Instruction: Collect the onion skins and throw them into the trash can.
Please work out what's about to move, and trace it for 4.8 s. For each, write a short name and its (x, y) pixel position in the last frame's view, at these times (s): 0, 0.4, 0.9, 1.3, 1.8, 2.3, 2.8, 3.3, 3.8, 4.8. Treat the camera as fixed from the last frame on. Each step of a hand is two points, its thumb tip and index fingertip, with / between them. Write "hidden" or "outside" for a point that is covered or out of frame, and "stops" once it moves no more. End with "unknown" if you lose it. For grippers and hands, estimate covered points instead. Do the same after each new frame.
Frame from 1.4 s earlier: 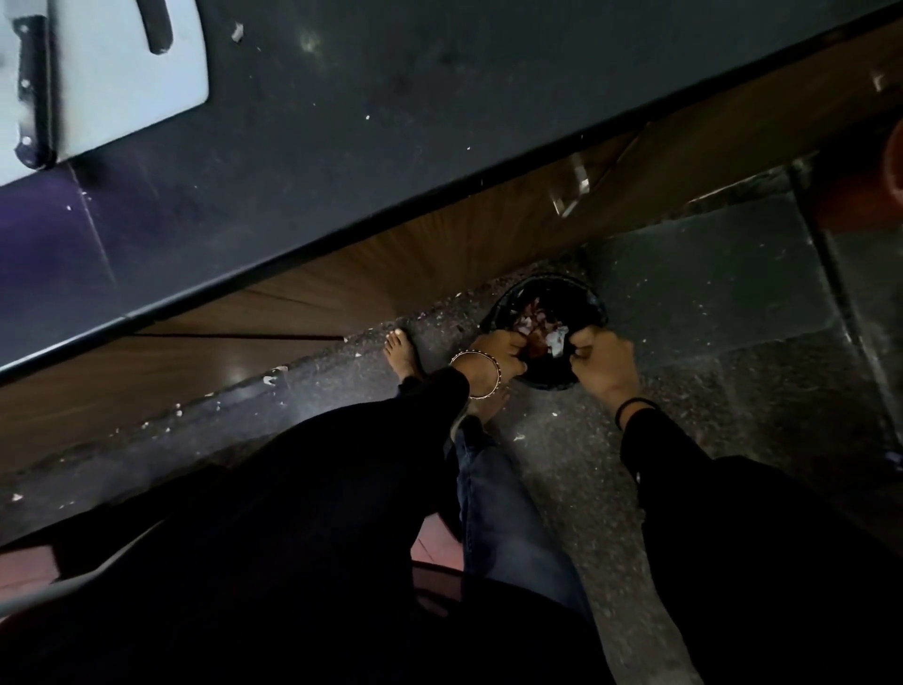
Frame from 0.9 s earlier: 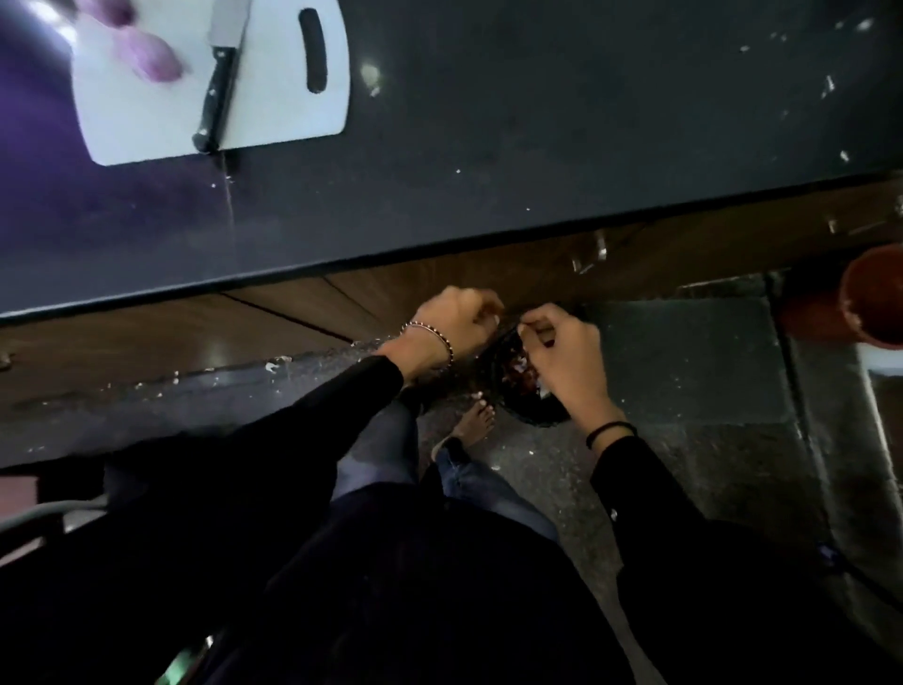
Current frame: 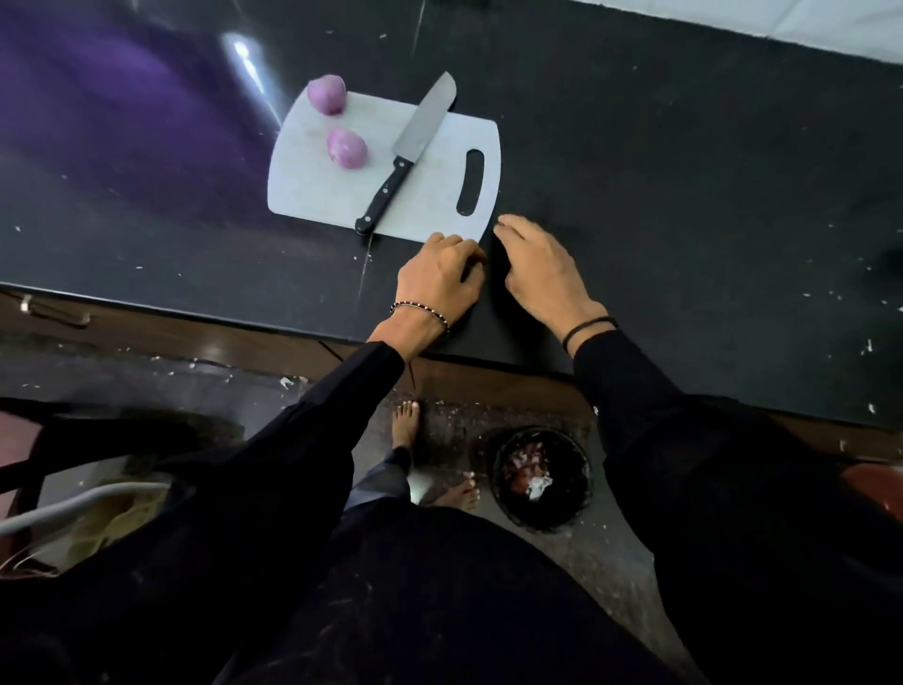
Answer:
small onion skin scraps: hidden (518, 238) (547, 290) (550, 314) (543, 313) (587, 405) (599, 487) hidden hidden hidden
left hand: (475, 264)/(479, 261) (490, 255)/(491, 252) (502, 267)/(506, 264) (518, 278)/(521, 274) (537, 302)/(542, 295) (565, 369)/(571, 365) (576, 484)/(585, 482) (583, 476)/(591, 476) (557, 399)/(554, 399) (316, 145)/(314, 138)
right hand: (523, 264)/(502, 227) (542, 247)/(519, 233) (570, 296)/(547, 286) (563, 319)/(553, 312) (551, 329)/(562, 313) (590, 420)/(600, 417) (612, 511)/(606, 498) (610, 496)/(609, 492) (570, 404)/(576, 402) (368, 181)/(408, 170)

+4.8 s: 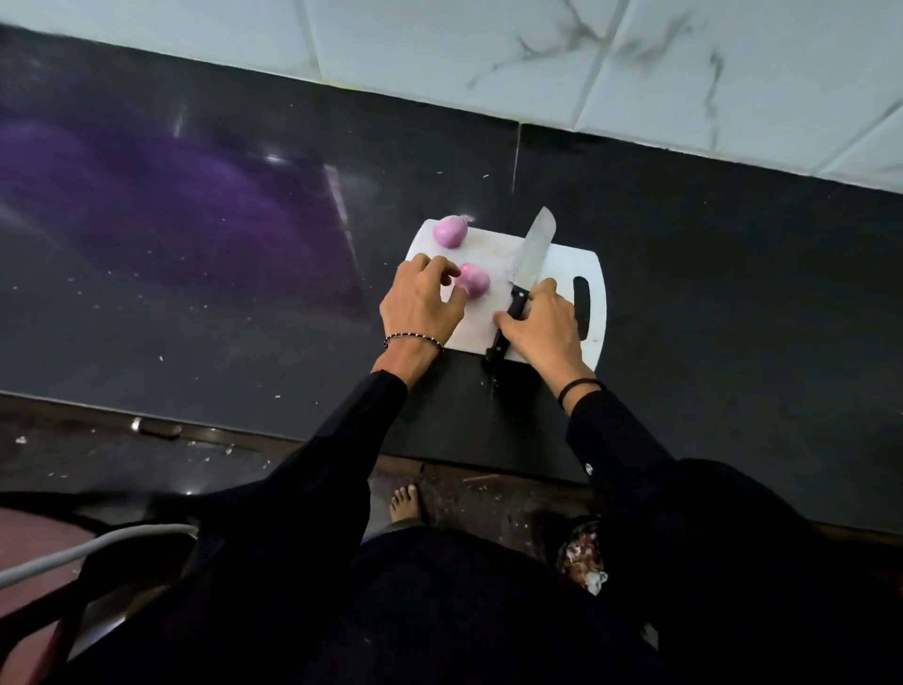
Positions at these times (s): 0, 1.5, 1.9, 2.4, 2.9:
round peeled red onion: (450, 230) (475, 276) (482, 274) stops
oval peeled red onion: (473, 280) (444, 253) (439, 270) stops
black-handled kitchen knife: (521, 288) (527, 232) stops
left hand: (457, 285)/(452, 277) (467, 247)/(429, 219) (455, 275)/(429, 238) (461, 288)/(441, 242) (460, 290)/(440, 247)
right hand: (496, 312)/(529, 300) (458, 282)/(483, 252) (467, 289)/(487, 251) (472, 298)/(495, 258) (474, 295)/(497, 264)

